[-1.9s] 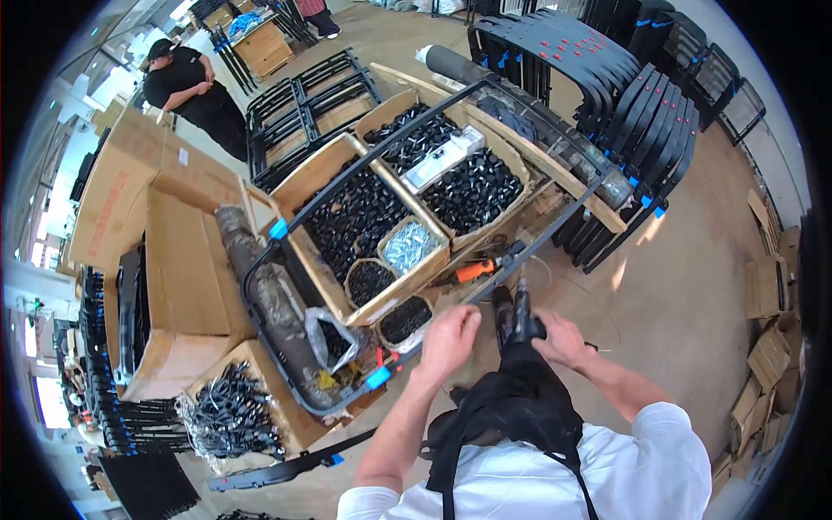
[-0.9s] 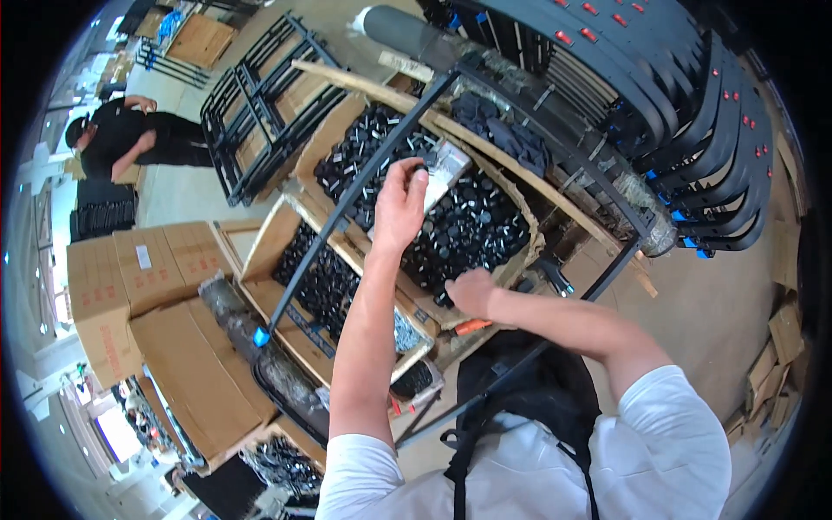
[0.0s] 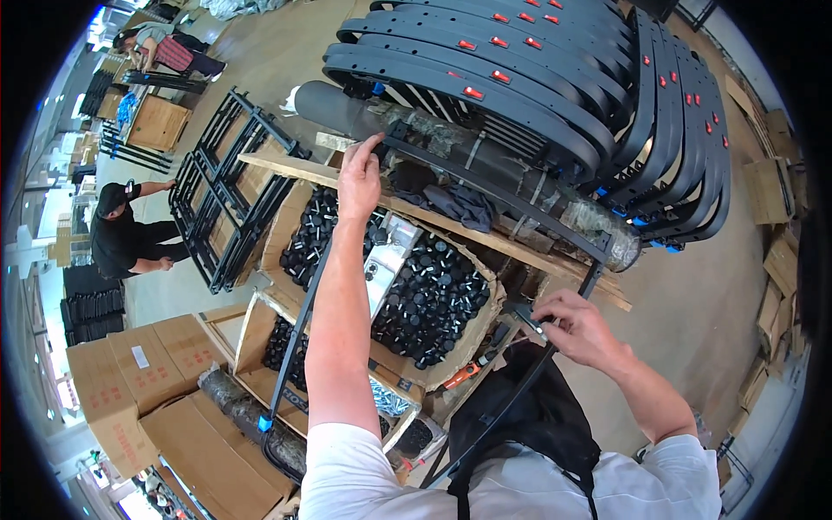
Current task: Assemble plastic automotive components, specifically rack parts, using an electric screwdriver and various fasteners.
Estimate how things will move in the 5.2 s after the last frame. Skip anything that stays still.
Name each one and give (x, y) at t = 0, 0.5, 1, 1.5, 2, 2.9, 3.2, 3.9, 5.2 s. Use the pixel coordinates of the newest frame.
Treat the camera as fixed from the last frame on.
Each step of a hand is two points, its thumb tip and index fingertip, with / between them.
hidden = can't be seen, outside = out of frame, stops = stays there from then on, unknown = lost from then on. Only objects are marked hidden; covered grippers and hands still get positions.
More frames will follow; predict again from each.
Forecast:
black threaded knob: (541, 325) (603, 278) (613, 268) (608, 266) (608, 270) (613, 266) (601, 266) (610, 271) hidden
left hand: (380, 154)/(384, 135) (375, 146)/(380, 134) (374, 146)/(380, 131) (376, 144)/(377, 128) (381, 143)/(377, 131) (386, 138)/(384, 129) (383, 143)/(373, 125) (373, 148)/(338, 128) (390, 141)/(383, 124)
right hand: (549, 329)/(538, 317) (605, 291)/(603, 269) (616, 280)/(613, 261) (603, 276)/(610, 258) (603, 280)/(619, 262) (624, 289)/(638, 286) (601, 275)/(621, 266) (600, 267)/(622, 278) (574, 253)/(587, 241)

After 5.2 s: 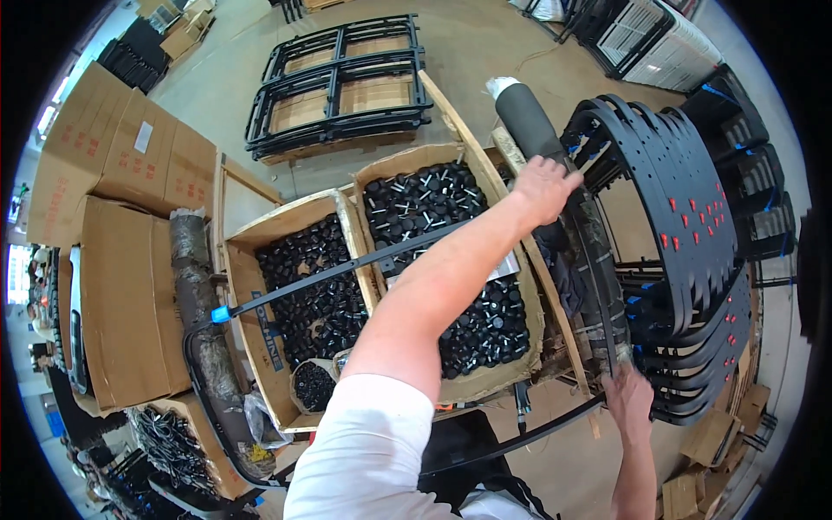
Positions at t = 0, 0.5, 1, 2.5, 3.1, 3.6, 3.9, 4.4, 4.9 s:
black threaded knob: hidden hidden (392, 206) (397, 209) (294, 321) (327, 400) (352, 436) (421, 475) (441, 475)
black threaded knob: hidden hidden hidden (414, 202) (355, 259) (352, 246) (356, 253) (341, 232) (359, 236)
left hand: (560, 194)/(564, 178) (384, 219)/(387, 214) (385, 222)/(387, 213) (399, 199)/(402, 206) (292, 327)/(293, 307) (333, 411)/(329, 390) (356, 446)/(351, 425) (422, 485)/(424, 467) (440, 488)/(450, 477)
right hand: (607, 373)/(618, 371) (556, 200)/(557, 190) (551, 189)/(568, 194) (413, 211)/(417, 195) (365, 263)/(350, 250) (353, 253)/(355, 237) (344, 246)/(361, 231) (336, 225)/(352, 215) (356, 240)/(358, 227)

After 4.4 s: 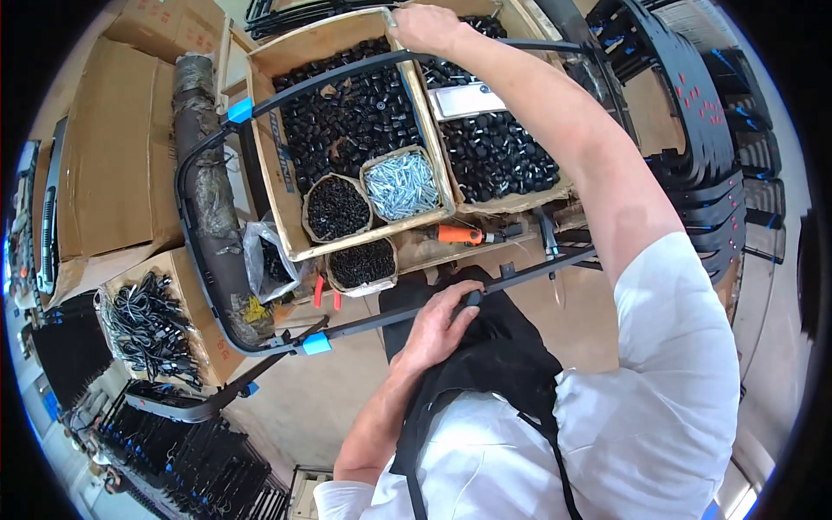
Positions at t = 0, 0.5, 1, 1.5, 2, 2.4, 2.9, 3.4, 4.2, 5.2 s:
black threaded knob: (472, 298) (495, 297) (489, 289) (497, 296) (507, 285) (504, 284) (512, 292) (504, 294) (503, 290) hidden
black threaded knob: (397, 39) (416, 43) (412, 47) (413, 48) (423, 48) (419, 42) (414, 44) (422, 44) (425, 45) hidden
left hand: (474, 311)/(477, 286) (492, 316)/(506, 299) (489, 304)/(500, 293) (500, 302)/(504, 288) (508, 293)/(510, 287) (511, 295)/(508, 277) (510, 296)/(516, 288) (504, 297)/(509, 280) (510, 299)/(502, 282) (493, 295)/(495, 261)
right hand: (396, 29)/(409, 27) (415, 43)/(413, 38) (403, 45)/(429, 39) (403, 43)/(428, 37) (441, 51)/(439, 37) (416, 41)/(429, 31) (410, 40)/(428, 25) (446, 49)/(448, 38) (443, 41)/(445, 39) (411, 47)/(415, 30)

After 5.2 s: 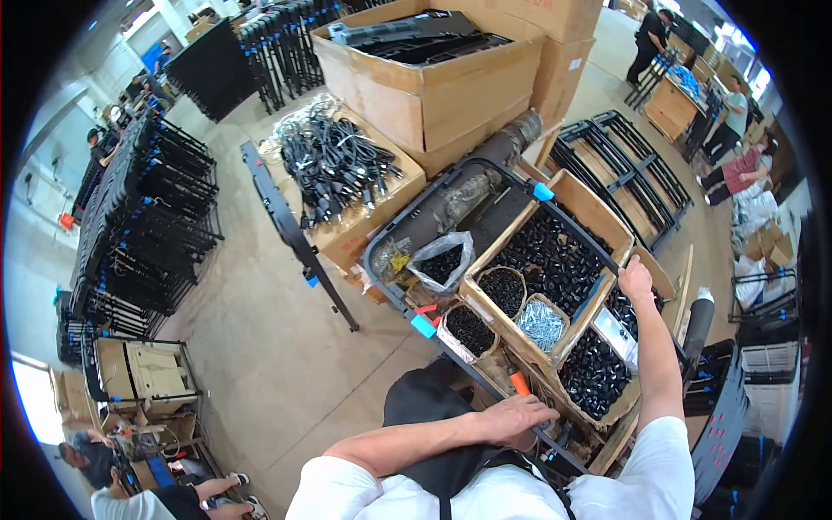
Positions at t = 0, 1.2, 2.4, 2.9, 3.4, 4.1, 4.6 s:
black metal rack frame with blue clips: (533, 312) (549, 316) (540, 306) stops
black power cord: hidden (351, 150) (457, 317) (462, 312) (466, 312) (470, 340) (463, 370)
left hand: (528, 424)/(552, 406) (350, 145)/(342, 151) (447, 328)/(440, 324) (451, 325)/(442, 321) (448, 327)/(441, 323) (455, 346)/(448, 361) (443, 370)/(430, 390)
right hand: (622, 271)/(633, 265) (543, 423)/(560, 427) (536, 452)/(547, 447) (542, 438)/(547, 438) (535, 432)/(546, 429) (537, 308)/(512, 302) (592, 292)/(587, 292)

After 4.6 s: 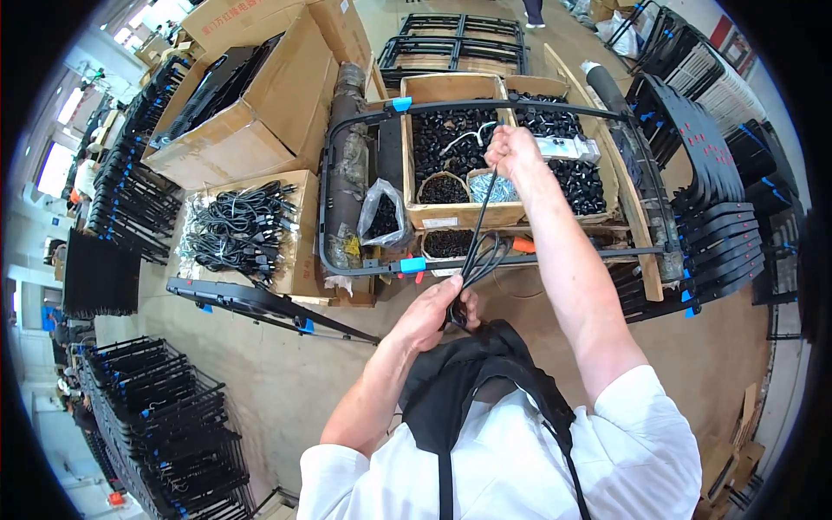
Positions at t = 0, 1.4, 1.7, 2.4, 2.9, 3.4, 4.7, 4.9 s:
black power cord: (472, 264) (390, 285) (389, 307) (398, 325) (387, 320) (386, 315) (378, 318) (376, 311)
left hand: (457, 273)/(464, 299) (353, 275)/(361, 276) (359, 271)/(366, 275) (379, 296)/(386, 297) (375, 288)/(380, 292) (368, 288)/(376, 290) (388, 333)/(393, 337) (381, 330)/(388, 337)
right hand: (501, 128)/(497, 130) (403, 297)/(405, 300) (397, 313)/(399, 306) (407, 331)/(409, 346) (392, 322)/(393, 336) (392, 318)/(391, 331) (375, 292)/(386, 293) (376, 258)/(393, 259)

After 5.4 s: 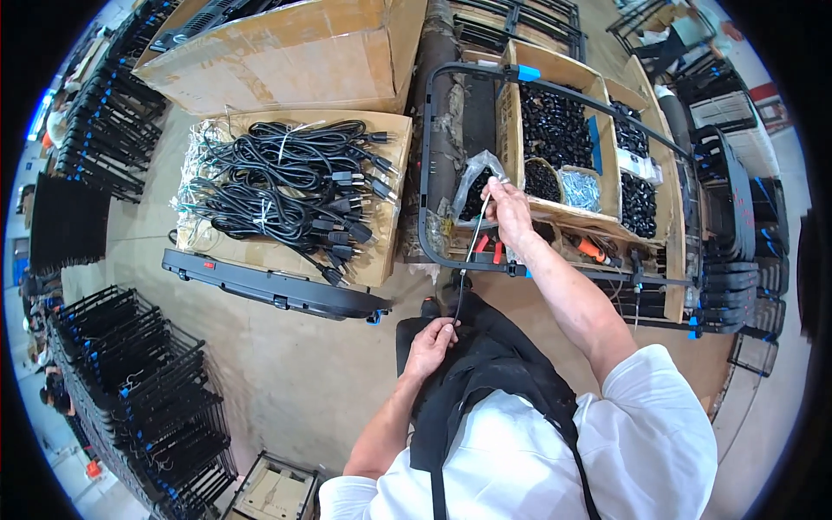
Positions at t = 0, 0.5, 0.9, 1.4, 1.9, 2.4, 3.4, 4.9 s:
black power cord: (462, 289) (457, 269) (451, 250) (456, 251) (461, 250) (463, 250) (463, 262) (453, 277)
small black plastic clip: hidden hidden hidden hidden hidden (484, 191) (503, 293) (448, 272)
left hand: (452, 327)/(457, 324) (461, 294)/(465, 292) (459, 276)/(465, 279) (463, 272)/(469, 276) (467, 270)/(473, 270) (468, 269)/(472, 270) (462, 266)/(465, 271) (458, 279)/(460, 273)
right hand: (491, 179)/(484, 194) (457, 168)/(457, 182) (437, 199)/(441, 203) (479, 184)/(478, 186) (468, 208)/(476, 202) (485, 200)/(490, 202) (505, 295)/(502, 290) (464, 280)/(461, 273)

